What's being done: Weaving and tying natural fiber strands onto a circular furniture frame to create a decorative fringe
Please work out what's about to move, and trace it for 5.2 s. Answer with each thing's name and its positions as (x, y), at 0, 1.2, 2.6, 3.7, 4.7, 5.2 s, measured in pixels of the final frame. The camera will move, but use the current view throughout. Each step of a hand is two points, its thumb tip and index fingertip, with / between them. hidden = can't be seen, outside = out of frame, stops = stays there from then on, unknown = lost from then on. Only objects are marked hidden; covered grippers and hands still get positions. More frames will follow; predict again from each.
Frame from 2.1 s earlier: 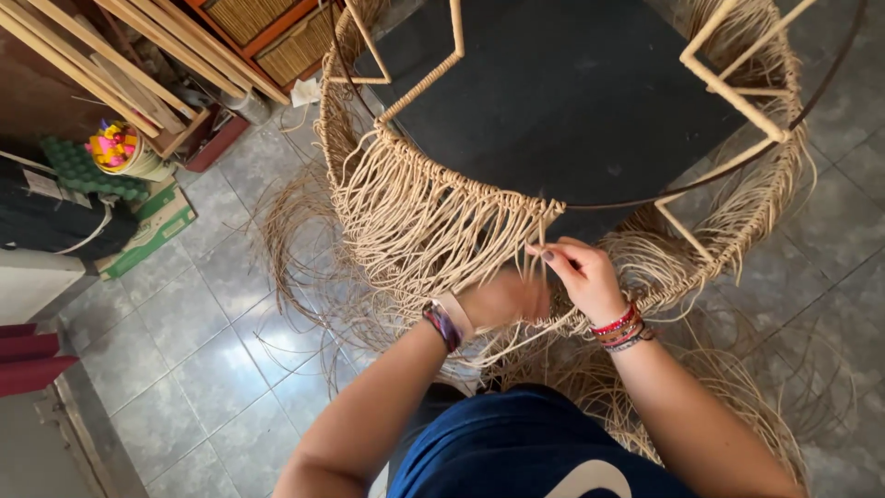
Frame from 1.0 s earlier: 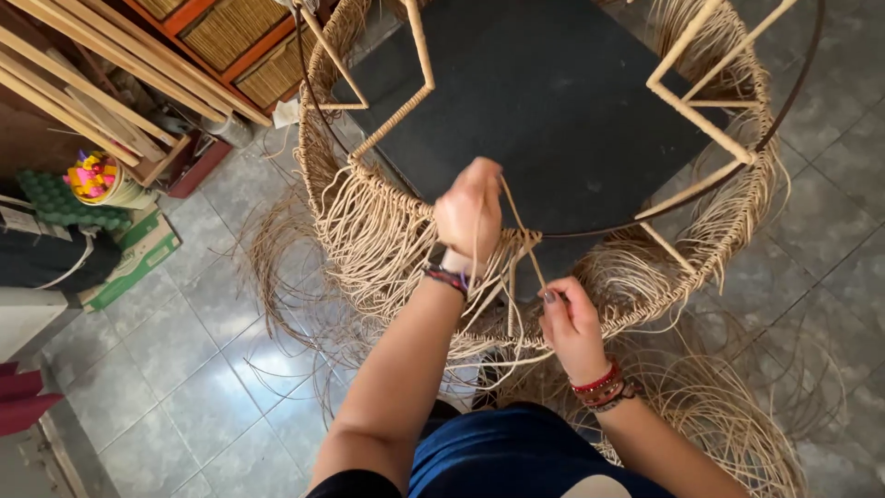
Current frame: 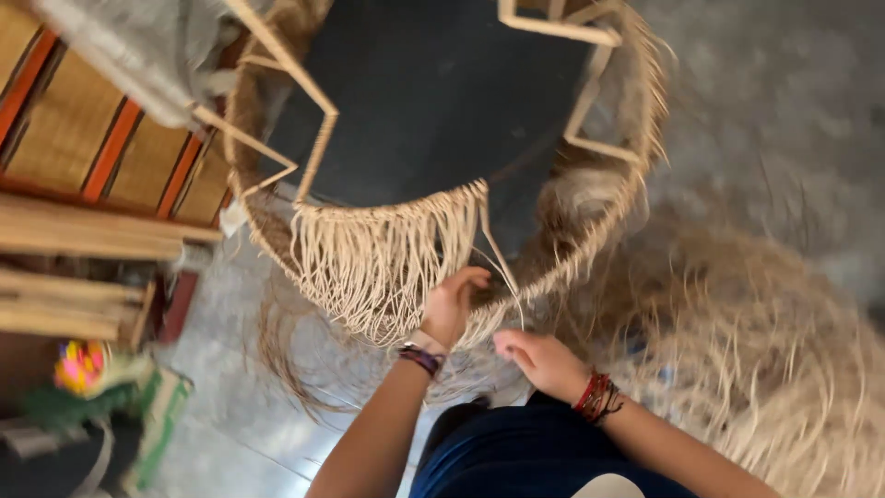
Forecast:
left hand: (471, 286)/(487, 275) outside outside outside outside outside
right hand: (513, 347)/(499, 344) outside outside outside outside outside

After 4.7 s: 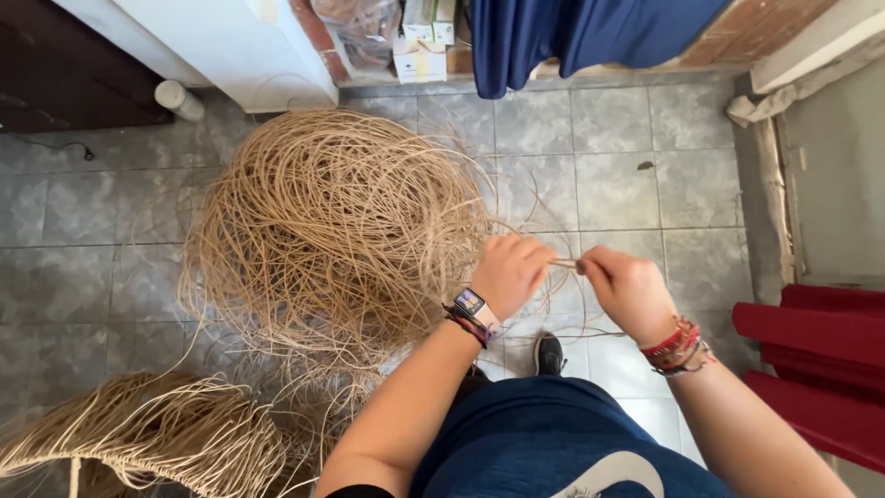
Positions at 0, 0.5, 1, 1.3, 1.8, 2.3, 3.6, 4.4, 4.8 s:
tan fiber strand: (564, 263) (611, 291) (590, 267) (567, 284) (550, 283) (552, 255) (568, 253) (614, 305) (622, 270)
left hand: (544, 265)/(551, 256) (540, 260)/(536, 258) (540, 261)/(534, 275) (518, 270)/(515, 279) (531, 269)/(532, 271) (507, 246)/(509, 247) (550, 239)/(587, 233) (589, 322)/(565, 314) (476, 275)/(469, 279)
right hand: (587, 264)/(581, 264) (680, 285)/(656, 289) (652, 282)/(640, 291) (615, 292)/(606, 283) (585, 289)/(569, 280) (599, 284)/(583, 280) (563, 274)/(549, 308) (641, 306)/(638, 315) (790, 289)/(774, 304)

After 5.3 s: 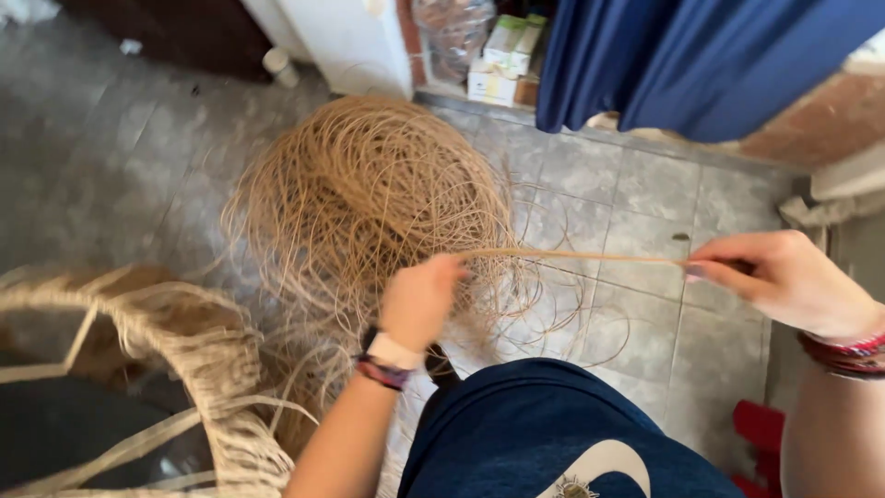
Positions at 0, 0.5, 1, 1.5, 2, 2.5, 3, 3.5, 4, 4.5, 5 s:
tan fiber strand: (570, 255) (522, 293) (418, 354) (274, 446) outside (94, 492) (23, 474) outside (28, 483) outside (37, 470)
left hand: (456, 271)/(469, 276) (444, 361)/(447, 353) (382, 432)/(386, 423) outside outside outside outside (103, 434)/(41, 482) (123, 427)/(79, 457) (127, 427)/(83, 460) (83, 441)/(81, 442)
right hand: (690, 271)/(685, 280) (604, 266)/(613, 277) (472, 310)/(472, 312) (299, 392)/(312, 389) (185, 466)/(206, 450) (99, 450)/(114, 449) (42, 422)/(56, 430) outside outside/(11, 491) outside (5, 470)/outside

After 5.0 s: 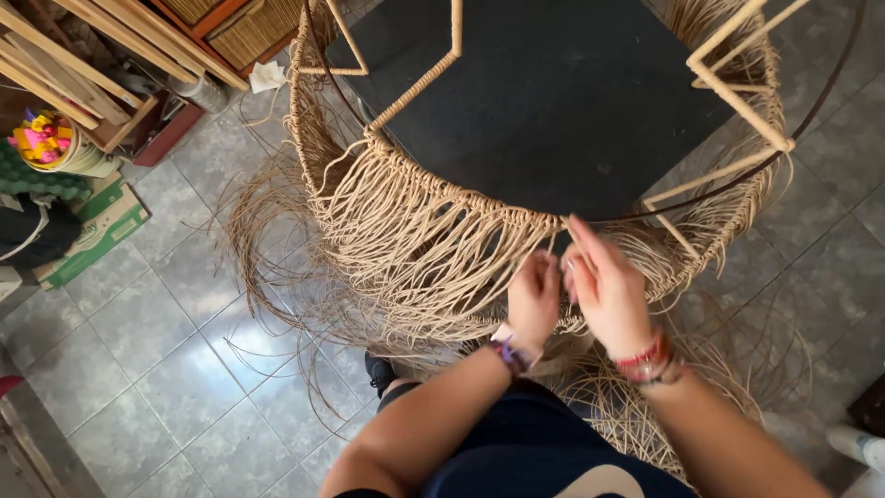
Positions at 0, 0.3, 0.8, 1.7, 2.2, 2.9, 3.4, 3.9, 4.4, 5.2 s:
tan fiber strand: (559, 246) (562, 248) (561, 248) (561, 255) (553, 256) (553, 265) (556, 260) (553, 262) (549, 259) (544, 257)
left hand: (560, 267)/(560, 262) (550, 298)/(547, 266) (553, 286)/(560, 281) (553, 277)/(558, 272) (544, 291)/(545, 288) (536, 297)/(548, 283) (575, 298)/(578, 304) (569, 343)/(567, 368) (549, 370)/(556, 387) (532, 350)/(526, 338)
right hand: (579, 258)/(570, 221) (579, 282)/(554, 265) (570, 290)/(562, 271) (573, 267)/(562, 267) (564, 273)/(555, 261) (568, 273)/(557, 266) (569, 265)/(561, 261) (562, 264)/(558, 260) stops

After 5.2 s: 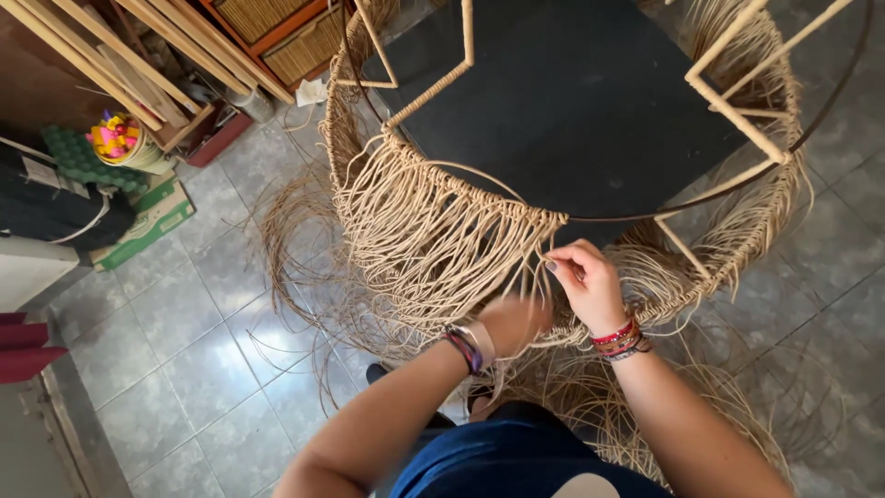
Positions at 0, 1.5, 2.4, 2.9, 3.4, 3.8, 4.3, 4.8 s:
tan fiber strand: (542, 260) (541, 258) (557, 233) (551, 228) (540, 273) (536, 262) hidden hidden
left hand: (529, 354)/(524, 343) (534, 333)/(526, 342) (546, 218)/(554, 217) (537, 161)/(540, 169) (529, 287)/(538, 278) (529, 296)/(545, 297) (475, 249)/(474, 248) (499, 267)/(513, 278)
right hand: (549, 260)/(547, 255) (550, 259)/(547, 254) (574, 251)/(566, 246) (560, 274)/(554, 269) (552, 302)/(536, 299) (564, 289)/(559, 290) (525, 213)/(510, 209) (533, 218)/(511, 221)

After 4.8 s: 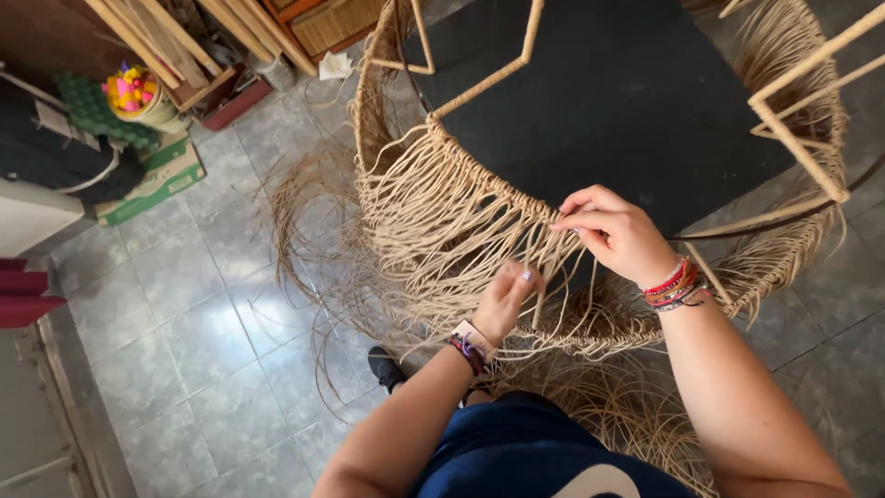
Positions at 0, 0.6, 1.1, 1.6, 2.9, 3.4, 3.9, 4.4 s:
bunch of tan fringe strands: (459, 221) (459, 221) (481, 236) (496, 237) (478, 207) (482, 242) (400, 265) (325, 289)
left hand: (532, 272)/(544, 285) (481, 275)/(475, 251) (461, 187)/(426, 140) (460, 223)/(461, 196) (417, 286)/(400, 266) (402, 331)/(407, 299) (278, 372)/(297, 261) (272, 378)/(262, 329)
right hand: (580, 228)/(557, 229) (606, 274)/(605, 261) (540, 288)/(565, 276) (487, 283)/(504, 252) (410, 246)/(418, 245) (394, 346)/(399, 320) (304, 322)/(305, 313) (246, 329)/(259, 320)

